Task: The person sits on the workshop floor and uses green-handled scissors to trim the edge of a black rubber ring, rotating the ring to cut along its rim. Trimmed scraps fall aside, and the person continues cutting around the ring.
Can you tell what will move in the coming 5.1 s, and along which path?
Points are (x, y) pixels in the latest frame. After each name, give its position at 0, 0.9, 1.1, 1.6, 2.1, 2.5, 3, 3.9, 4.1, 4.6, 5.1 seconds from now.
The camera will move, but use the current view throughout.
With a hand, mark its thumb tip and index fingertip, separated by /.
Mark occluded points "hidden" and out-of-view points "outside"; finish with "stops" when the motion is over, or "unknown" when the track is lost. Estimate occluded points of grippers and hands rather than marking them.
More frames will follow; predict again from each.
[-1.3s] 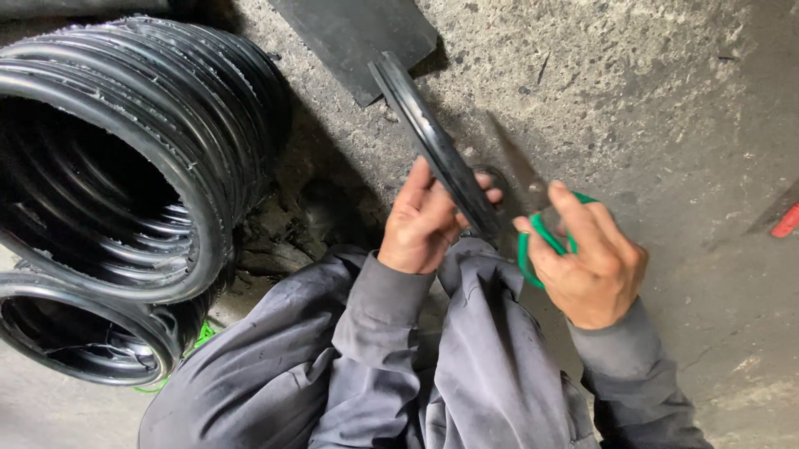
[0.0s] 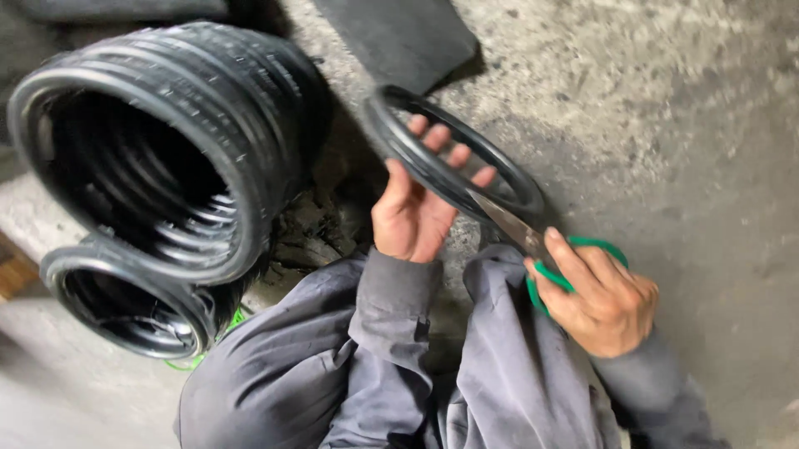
green-handled scissors: (537, 246) (526, 223) (525, 222) (523, 219) (527, 214) (535, 225) (526, 223) (536, 226) stops
left hand: (388, 164)/(420, 123) (430, 176)/(452, 136) (432, 177)/(454, 137) (437, 178)/(458, 137) (445, 182)/(467, 146) (433, 174)/(454, 137) (415, 169)/(439, 133) (462, 190)/(479, 156) (460, 191)/(478, 156) (458, 190)/(476, 162) (474, 194)/(490, 160)
right hand: (535, 262)/(549, 236) (527, 248)/(537, 207) (526, 249)/(537, 208) (521, 247)/(535, 205) (516, 245)/(524, 239) (532, 249)/(548, 210) (531, 248)/(539, 207) (536, 250)/(552, 209) (533, 253)/(550, 213) (532, 246)/(553, 209) (537, 246)/(553, 209)

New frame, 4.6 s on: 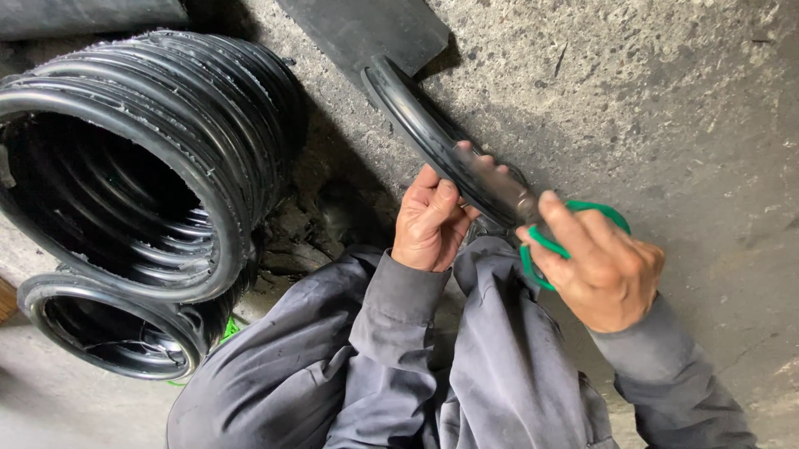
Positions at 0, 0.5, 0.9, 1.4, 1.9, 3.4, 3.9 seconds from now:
black rubber ring: (439, 145) (446, 144) (448, 146) (443, 155) (445, 155) (412, 171) (439, 159)
green-handled scissors: (531, 212) (530, 212) (530, 209) (552, 219) (529, 223) (535, 180) (544, 181)
left hand: (446, 187)/(464, 157) (464, 190)/(478, 153) (466, 191)/(480, 153) (429, 180)/(448, 141) (436, 182)/(452, 144) (362, 201)/(374, 172) (373, 230)/(399, 189)
right hand: (525, 238)/(545, 199) (531, 239)/(545, 200) (530, 237)/(543, 196) (538, 246)/(565, 201) (530, 250)/(543, 210) (518, 205)/(544, 169) (527, 204)/(556, 173)

